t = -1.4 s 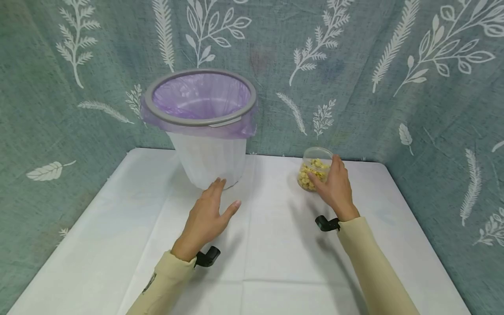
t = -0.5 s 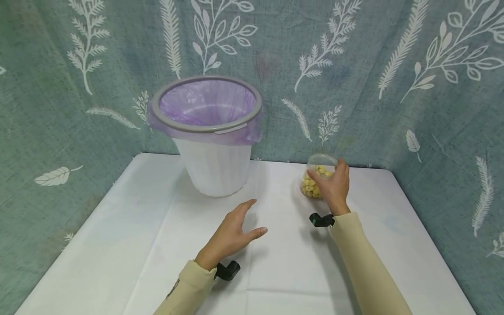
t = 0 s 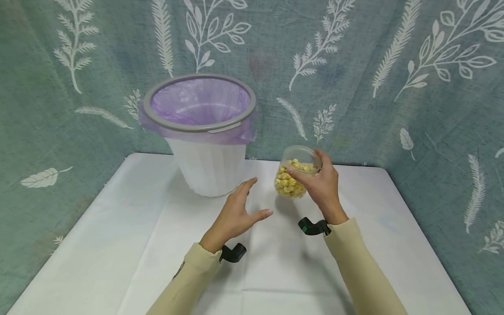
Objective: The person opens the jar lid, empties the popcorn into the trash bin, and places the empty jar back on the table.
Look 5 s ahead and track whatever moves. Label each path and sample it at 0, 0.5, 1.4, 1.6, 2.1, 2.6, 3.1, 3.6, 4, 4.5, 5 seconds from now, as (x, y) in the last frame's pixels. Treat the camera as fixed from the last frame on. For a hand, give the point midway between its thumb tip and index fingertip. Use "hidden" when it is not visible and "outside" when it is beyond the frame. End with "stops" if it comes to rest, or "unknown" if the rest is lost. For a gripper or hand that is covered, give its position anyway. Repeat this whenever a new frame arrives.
clear plastic jar: (295, 174) (273, 182) (272, 185) (273, 191) (267, 184) (269, 179) (273, 192) (267, 177) (271, 179) (275, 194) (267, 174)
clear round plastic lid: (302, 159) (281, 167) (278, 172) (278, 177) (270, 165) (273, 164) (276, 174) (270, 160) (275, 164) (279, 175) (272, 161)
yellow popcorn: (292, 179) (270, 186) (269, 189) (271, 196) (266, 189) (266, 183) (271, 198) (265, 182) (269, 183) (273, 199) (265, 179)
left hand: (255, 194) (262, 185) (262, 189) (262, 194) (257, 188) (259, 184) (260, 194) (258, 182) (262, 184) (261, 196) (257, 181)
right hand: (293, 159) (274, 165) (271, 171) (270, 174) (276, 168) (271, 166) (274, 172) (276, 163) (273, 164) (278, 171) (273, 163)

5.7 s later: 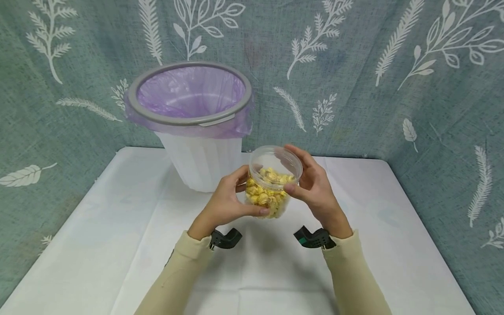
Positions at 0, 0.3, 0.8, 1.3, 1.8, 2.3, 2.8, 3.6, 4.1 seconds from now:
clear plastic jar: (271, 185) (267, 185) (264, 179) (261, 177) (260, 178) (257, 178) (247, 180) (237, 180) (237, 180)
clear round plastic lid: (276, 166) (293, 157) (319, 161) (311, 182) (309, 186) (298, 191) stops
yellow popcorn: (269, 192) (267, 191) (262, 185) (260, 184) (260, 184) (256, 184) (246, 188) (235, 187) (236, 188)
left hand: (257, 188) (253, 189) (248, 184) (246, 182) (246, 182) (242, 181) (230, 184) (220, 184) (220, 184)
right hand: (275, 163) (290, 157) (315, 160) (306, 176) (306, 180) (307, 167) (283, 117) (229, 88) (228, 89)

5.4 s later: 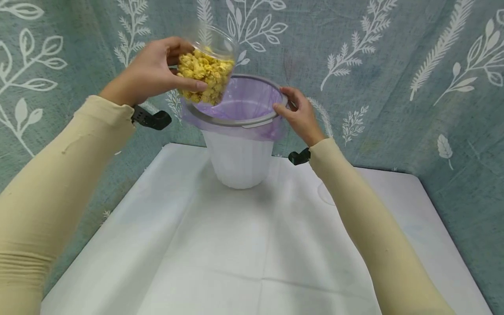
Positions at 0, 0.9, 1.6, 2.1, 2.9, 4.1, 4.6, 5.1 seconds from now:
clear plastic jar: (208, 66) (219, 67) (224, 68) (226, 71) (227, 73) (228, 77) stops
yellow popcorn: (205, 75) (215, 72) (222, 73) (224, 77) (224, 78) (227, 86) stops
left hand: (193, 70) (205, 71) (209, 66) (211, 68) (210, 68) (212, 73) (212, 72) (215, 70)

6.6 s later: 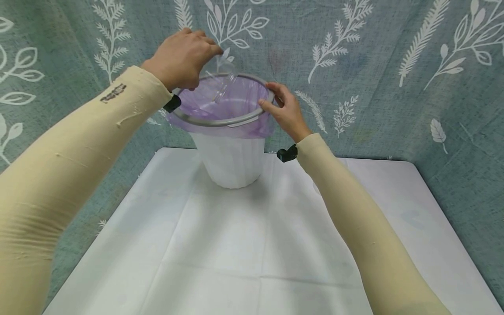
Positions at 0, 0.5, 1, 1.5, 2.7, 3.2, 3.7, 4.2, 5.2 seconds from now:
clear plastic jar: (215, 75) (216, 75) (216, 73) (219, 59) (207, 58) (206, 59) (224, 93) (257, 169) (282, 229)
left hand: (198, 63) (198, 63) (201, 70) (202, 64) (193, 60) (194, 64) (213, 103) (243, 176) (268, 233)

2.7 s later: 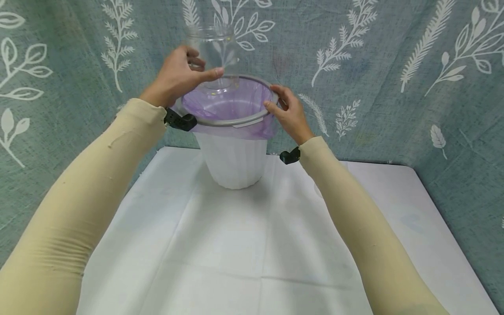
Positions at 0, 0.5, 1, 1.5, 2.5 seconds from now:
clear plastic jar: (215, 60) (214, 61) (233, 94) (263, 169) (284, 230)
left hand: (201, 61) (202, 64) (221, 103) (248, 176) (270, 234)

